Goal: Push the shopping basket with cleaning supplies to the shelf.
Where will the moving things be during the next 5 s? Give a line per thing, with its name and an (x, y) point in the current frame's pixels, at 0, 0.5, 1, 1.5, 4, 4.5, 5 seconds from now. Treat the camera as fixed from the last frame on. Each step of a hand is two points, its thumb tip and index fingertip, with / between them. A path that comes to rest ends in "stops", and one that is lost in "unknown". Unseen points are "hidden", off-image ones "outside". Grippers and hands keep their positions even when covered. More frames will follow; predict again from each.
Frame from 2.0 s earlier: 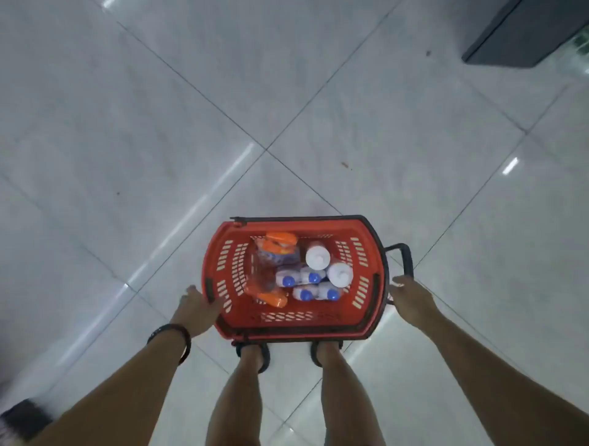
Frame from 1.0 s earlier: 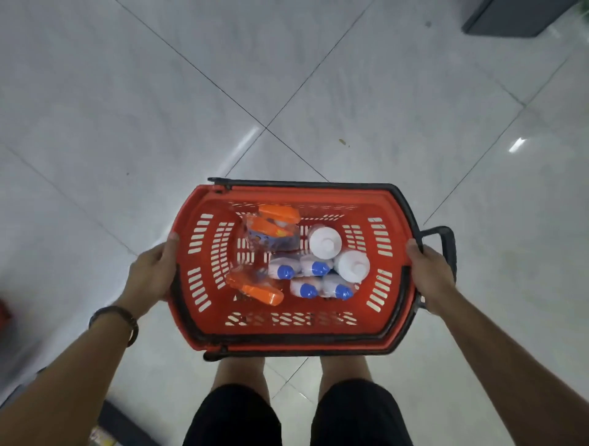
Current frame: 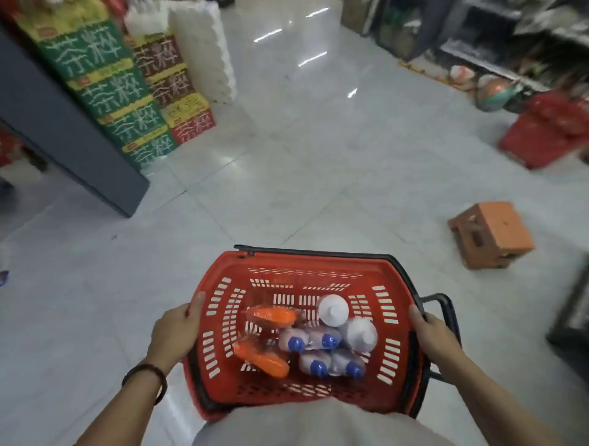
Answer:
red shopping basket: (306, 333) (532, 369) outside outside hidden hidden hidden
left hand: (203, 290)/(208, 319) (470, 258)/(442, 281) outside outside unknown
right hand: (411, 303)/(409, 321) outside outside outside unknown

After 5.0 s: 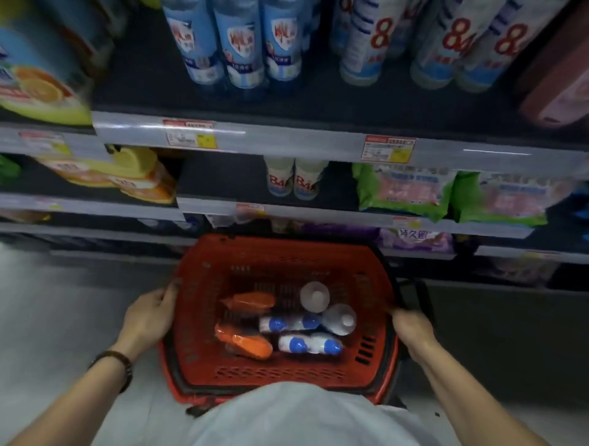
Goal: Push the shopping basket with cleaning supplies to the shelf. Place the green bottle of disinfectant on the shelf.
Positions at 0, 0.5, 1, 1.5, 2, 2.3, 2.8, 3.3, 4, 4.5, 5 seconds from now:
red shopping basket: (281, 320) (322, 318) (324, 315) (324, 307) (343, 313) (343, 313) hidden hidden hidden hidden hidden
left hand: (178, 276)/(177, 308) (258, 289)/(256, 304) (272, 303)/(270, 312) (288, 300)/(285, 307) (339, 244)/(328, 250) (395, 87)/(372, 91) unknown
right hand: (401, 305)/(393, 305) (391, 312)/(389, 320) (378, 315)/(375, 320) (369, 305)/(371, 313) (378, 251)/(376, 257) (483, 91)/(488, 111) unknown

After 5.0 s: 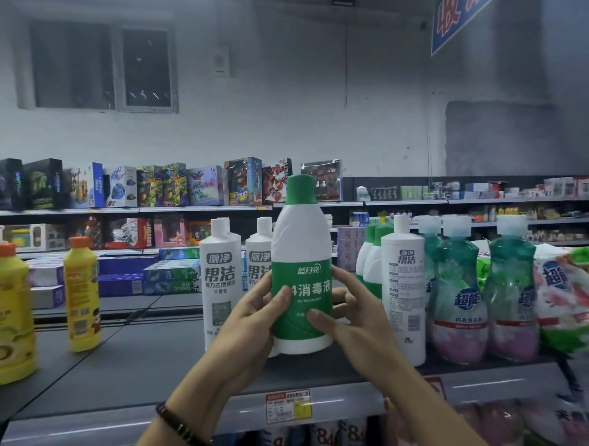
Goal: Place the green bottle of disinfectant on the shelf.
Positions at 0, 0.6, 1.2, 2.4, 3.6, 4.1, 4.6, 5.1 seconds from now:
green and white disinfectant bottle: (302, 269) (402, 273) (479, 285) (405, 297) stops
white cleaner bottle: (403, 290) (407, 289) (409, 288) (341, 297) (343, 269) (324, 262) (302, 251) (269, 279)
left hand: (290, 291)/(301, 269) (361, 287)/(364, 281) (437, 327)/(399, 303) (360, 341)/(335, 311) (359, 333)/(338, 294) (357, 332)/(293, 306) (324, 318)/(281, 292) (284, 320)/(261, 289)
right hand: (307, 315)/(320, 267) (405, 310)/(408, 281) (481, 315)/(494, 295) (391, 327)/(428, 313) (340, 255)/(335, 247) (322, 257)/(315, 250) (296, 242)/(300, 226) (245, 246)/(274, 225)

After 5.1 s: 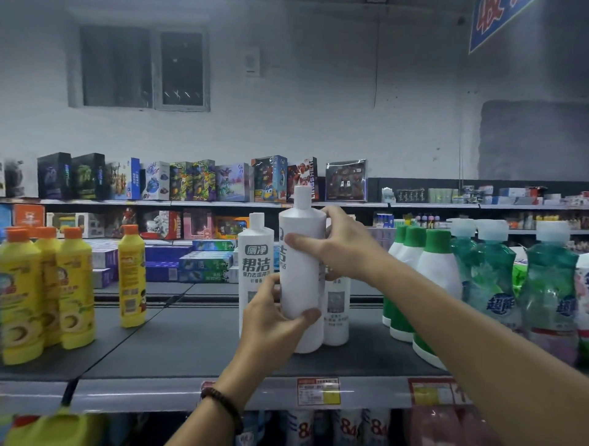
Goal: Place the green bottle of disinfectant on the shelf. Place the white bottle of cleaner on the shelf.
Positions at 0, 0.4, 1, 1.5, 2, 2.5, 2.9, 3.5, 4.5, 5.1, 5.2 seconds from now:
white cleaner bottle: (302, 271) (295, 288) stops
left hand: (317, 310)/(297, 280) (310, 329)/(289, 295) (307, 329)/(293, 297) (296, 337)/(277, 306) outside outside outside outside outside outside outside
right hand: (286, 239)/(312, 220) (280, 254)/(302, 235) (283, 265)/(308, 238) (311, 292)/(327, 270) outside outside outside outside outside outside outside

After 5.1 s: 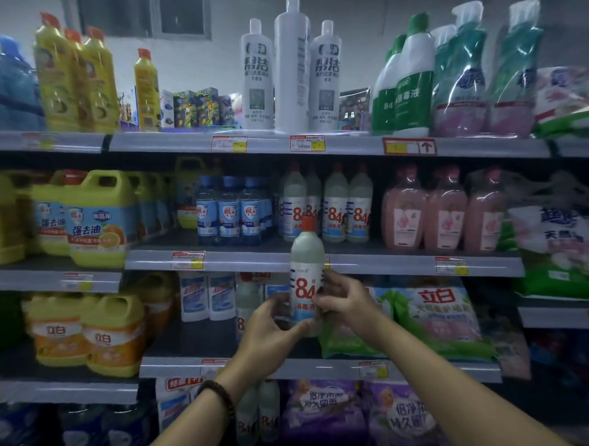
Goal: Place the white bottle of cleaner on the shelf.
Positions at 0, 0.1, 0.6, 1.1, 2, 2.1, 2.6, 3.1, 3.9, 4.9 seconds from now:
small red-capped 84 bottle: (306, 274) (311, 269) (342, 215) (366, 201) (375, 206) stops
small red-capped 84 bottle: (247, 308) (247, 308) (247, 308) (247, 308) (247, 308) (247, 308) (247, 308) (248, 307) (263, 317) (300, 277)
left hand: (315, 319)/(299, 298) (318, 314)/(304, 296) (351, 255)/(331, 233) (369, 229)/(365, 212) (331, 247)/(343, 242) (319, 265)/(328, 267) (235, 346)/(233, 351) (256, 339)/(241, 326) (270, 351)/(259, 343) (309, 321)/(291, 292)
right hand: (314, 298)/(309, 278) (315, 296)/(313, 273) (332, 245)/(348, 225) (377, 221)/(384, 198) (356, 248)/(356, 238) (334, 263)/(335, 249) (259, 336)/(264, 328) (255, 338)/(253, 328) (257, 337)/(264, 325) (287, 298)/(300, 283)

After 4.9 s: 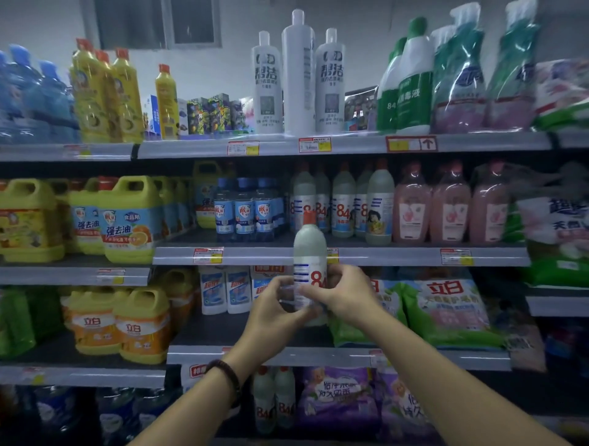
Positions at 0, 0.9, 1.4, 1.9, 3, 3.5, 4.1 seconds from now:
small red-capped 84 bottle: (310, 267) (346, 196) (350, 198) stops
small red-capped 84 bottle: (285, 397) (285, 397) (285, 397) (285, 397) (285, 397) (286, 391) (291, 413)
left hand: (319, 306)/(303, 281) (352, 220)/(342, 206) (360, 222)/(347, 212) (327, 249)/(327, 244) (272, 439)/(270, 416) (279, 445)/(278, 431) outside/(283, 439)
right hand: (299, 285)/(310, 272) (343, 224)/(346, 205) (347, 231)/(345, 229) (336, 265)/(338, 254) (288, 416)/(296, 407) (277, 412)/(288, 390) (283, 432)/(288, 416)

